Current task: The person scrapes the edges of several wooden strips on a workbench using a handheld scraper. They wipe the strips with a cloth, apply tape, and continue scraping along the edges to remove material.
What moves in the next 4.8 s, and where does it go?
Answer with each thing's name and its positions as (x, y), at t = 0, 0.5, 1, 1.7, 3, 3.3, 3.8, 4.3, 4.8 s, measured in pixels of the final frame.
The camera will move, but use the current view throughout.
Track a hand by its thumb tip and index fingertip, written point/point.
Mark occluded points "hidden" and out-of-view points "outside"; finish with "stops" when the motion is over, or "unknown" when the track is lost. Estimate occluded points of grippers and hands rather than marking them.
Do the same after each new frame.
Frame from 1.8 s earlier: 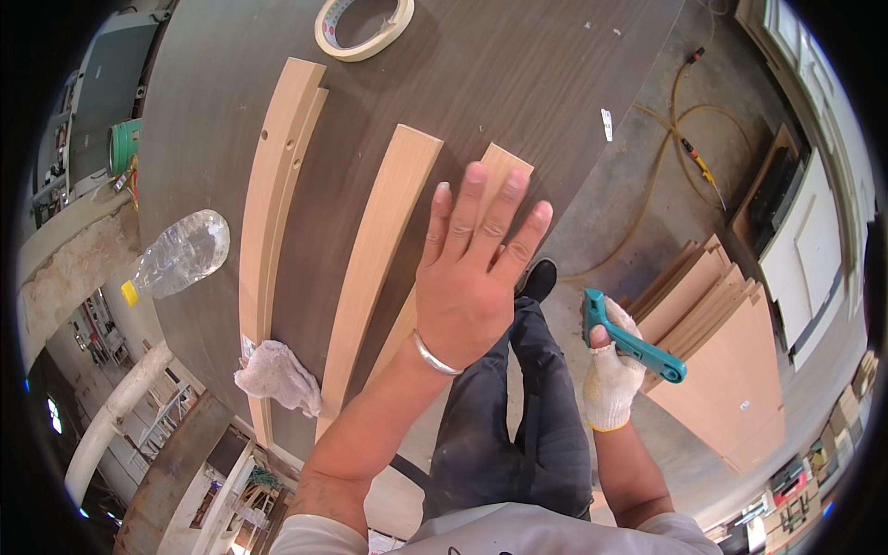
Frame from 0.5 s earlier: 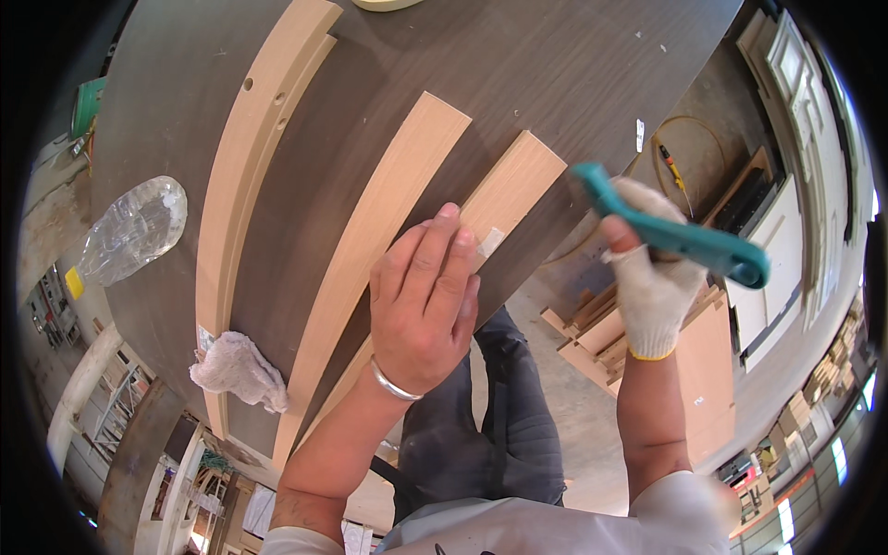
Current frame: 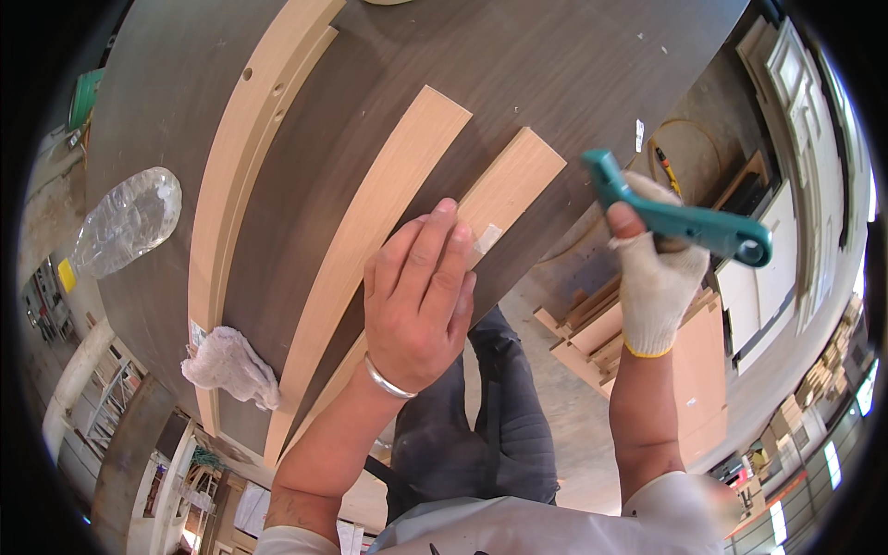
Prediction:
teal handheld scraper: (658, 219) (679, 199) (709, 195) (656, 292) (493, 424) (445, 480) (442, 466) (476, 414) (417, 384)
long light wooden strip: (357, 355) (357, 355) (357, 355) (374, 359) (338, 402) (343, 395) (348, 399) (349, 393) (340, 405)
right hand: (599, 213)/(613, 188) (619, 190)/(636, 166) (672, 173)/(679, 159) (655, 286)/(641, 271) (493, 440)/(476, 399) (426, 492)/(436, 447) (430, 484)/(440, 438) (510, 429)/(452, 425) (442, 427)/(402, 347)

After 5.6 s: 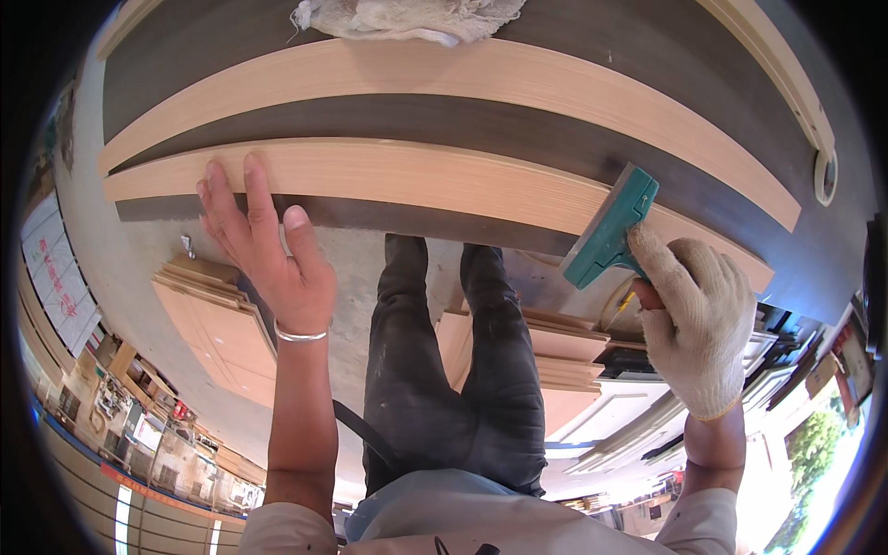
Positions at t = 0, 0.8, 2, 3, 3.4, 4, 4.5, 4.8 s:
teal handheld scraper: (620, 237) (639, 220) (641, 250) (640, 271) (634, 263) (631, 251) (619, 247) (631, 248)
long light wooden strip: (423, 176) (425, 177) (437, 233) (438, 229) (441, 229) (437, 232) stops
left hand: (289, 208)/(256, 156) (286, 202)/(253, 152) (304, 234)/(347, 229) (310, 230)/(347, 226) (313, 228)/(346, 228) (317, 234)/(343, 236) stops
right hand: (658, 286)/(643, 232) (658, 272)/(648, 215) (660, 308)/(646, 256) (676, 317)/(666, 250) (656, 311)/(653, 248) (651, 306)/(630, 260) (641, 299)/(617, 256) (652, 307)/(628, 259)

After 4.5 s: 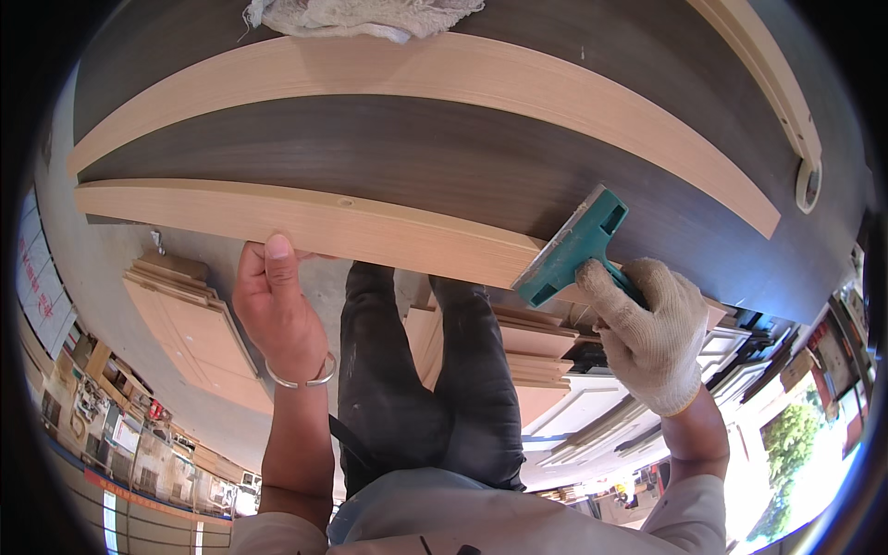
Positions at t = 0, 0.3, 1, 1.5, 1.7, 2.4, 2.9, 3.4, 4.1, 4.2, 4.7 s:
teal handheld scraper: (584, 253) (597, 254) (590, 248) (603, 252) (594, 246) (587, 244) (587, 252) (568, 242) (554, 235) (556, 236) (519, 218)
right hand: (607, 305)/(581, 263) (619, 313)/(593, 265) (621, 315)/(595, 266) (620, 314)/(598, 264) (620, 315)/(595, 264) (607, 309)/(582, 258) (604, 314)/(579, 264) (595, 312)/(565, 259) (599, 312)/(558, 253) (592, 309)/(552, 251) (571, 300)/(520, 236)

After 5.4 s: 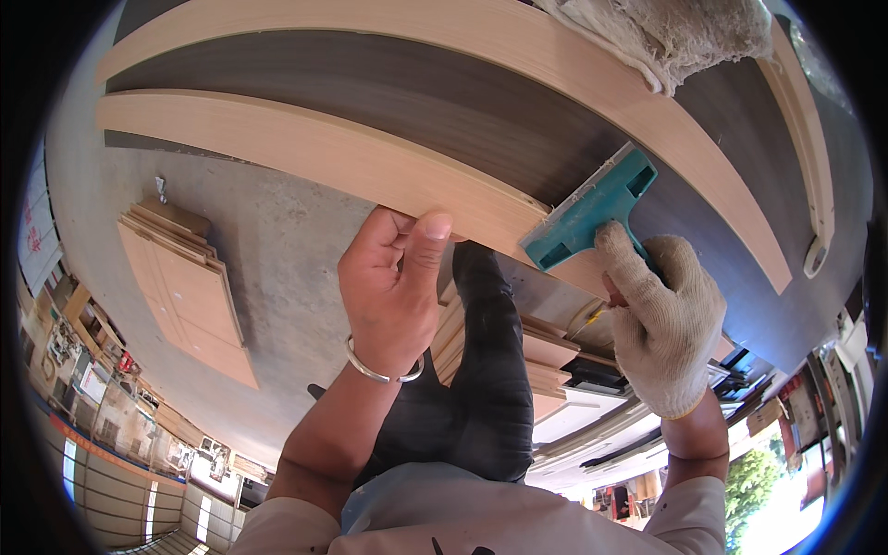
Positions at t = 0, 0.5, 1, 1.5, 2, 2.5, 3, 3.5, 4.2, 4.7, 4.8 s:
teal handheld scraper: (601, 214) (617, 214) (574, 305) (464, 156) (404, 149) (406, 168) (411, 169) (404, 170) (402, 168) (388, 156) (391, 158)
long light wooden strip: (465, 198) (427, 160) (336, 122) (325, 130) (358, 156) (353, 171) (342, 175) (358, 189) (365, 190) hidden hidden
left hand: (436, 212)/(443, 217) (469, 219)/(471, 213) (368, 205)/(369, 150) (416, 322)/(427, 260) (505, 352)/(535, 323) (505, 361)/(532, 332) (511, 353)/(543, 321) (528, 353)/(562, 325) (534, 348)/(562, 322) unknown
right hand: (639, 295)/(607, 234) (621, 269)/(616, 211) (564, 350)/(583, 305) (503, 243)/(452, 150) (438, 259)/(379, 150) (442, 269)/(387, 175) (432, 280)/(381, 172) (420, 283)/(375, 178) (417, 283)/(373, 180) (412, 274)/(359, 165) (410, 275)/(359, 170)

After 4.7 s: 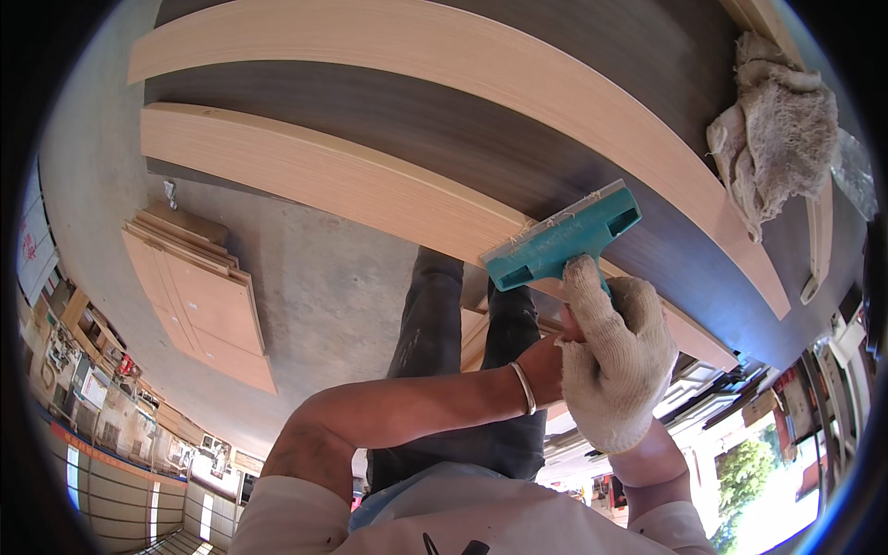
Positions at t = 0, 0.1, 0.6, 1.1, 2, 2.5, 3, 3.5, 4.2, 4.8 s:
teal handheld scraper: (570, 246) (571, 247) (564, 248) (562, 250) (552, 243) (547, 240) (536, 232) (535, 232) stops
right hand: (575, 339)/(567, 264) (574, 339)/(563, 266) (580, 343)/(564, 266) (572, 349)/(560, 265) (563, 339)/(547, 257) (567, 345)/(548, 256) (560, 343)/(536, 254) (550, 340)/(537, 254) (557, 339)/(531, 250) (550, 334)/(527, 246)

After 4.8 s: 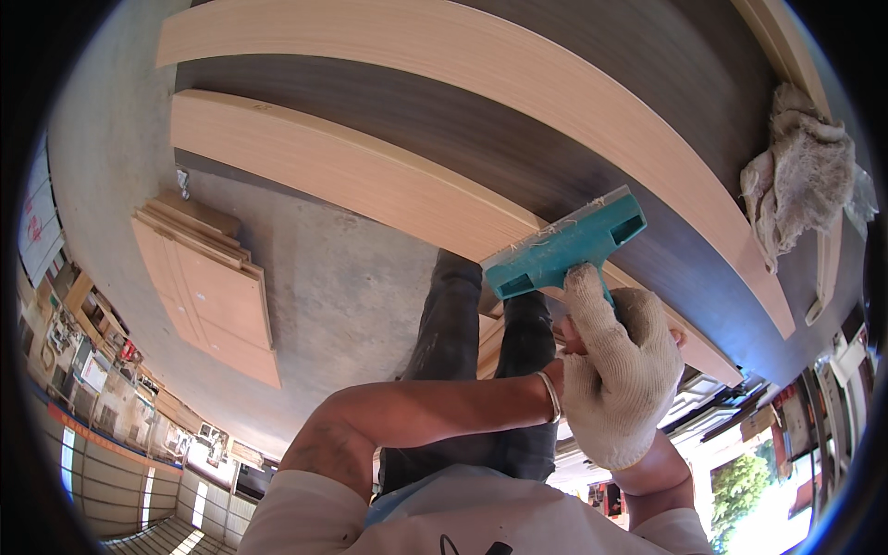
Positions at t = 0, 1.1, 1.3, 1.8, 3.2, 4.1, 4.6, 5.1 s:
teal handheld scraper: (573, 253) (558, 241) (557, 240) (549, 237) (522, 225) (465, 429) (636, 318) (637, 293)
long light wooden strip: hidden hidden hidden hidden hidden (458, 206) (506, 222) (498, 246)
right hand: (585, 350)/(573, 268) (577, 343)/(560, 260) (576, 343)/(558, 258) (574, 343)/(552, 254) (535, 327)/(518, 254) (486, 462)/(459, 447) (621, 370)/(642, 319) (621, 347)/(651, 280)

